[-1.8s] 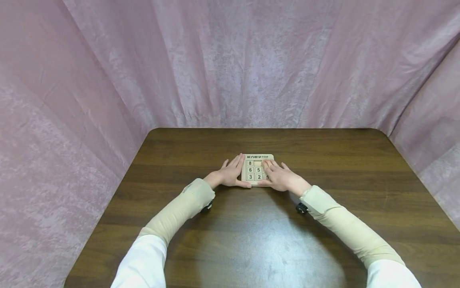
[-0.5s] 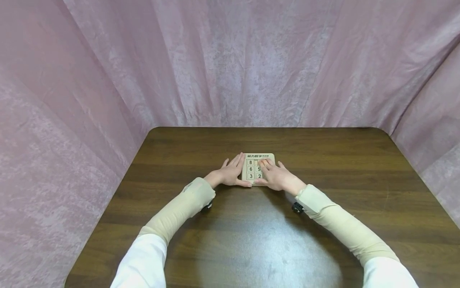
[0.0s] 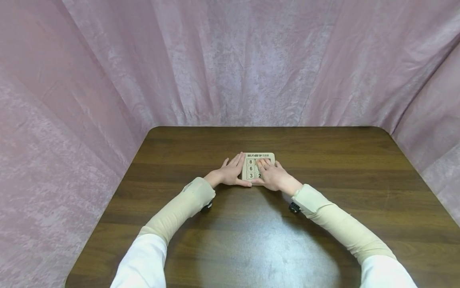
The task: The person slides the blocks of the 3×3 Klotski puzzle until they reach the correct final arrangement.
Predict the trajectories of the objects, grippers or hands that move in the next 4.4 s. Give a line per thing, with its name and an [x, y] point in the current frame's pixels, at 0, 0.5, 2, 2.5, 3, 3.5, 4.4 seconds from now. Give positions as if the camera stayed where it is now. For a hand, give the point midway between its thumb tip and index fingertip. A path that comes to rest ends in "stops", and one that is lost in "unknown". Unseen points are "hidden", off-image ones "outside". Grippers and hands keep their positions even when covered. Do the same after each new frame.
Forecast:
right hand: [252, 170] [252, 169] [260, 177] [260, 175] [260, 172] [260, 171] [261, 182]

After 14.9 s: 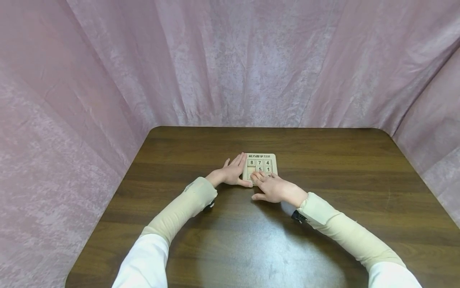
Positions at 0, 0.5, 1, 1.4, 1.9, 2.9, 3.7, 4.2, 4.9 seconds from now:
right hand: [249, 185] [249, 178] [248, 173] [247, 172] [248, 176] [251, 177] [254, 171] [252, 172] unknown

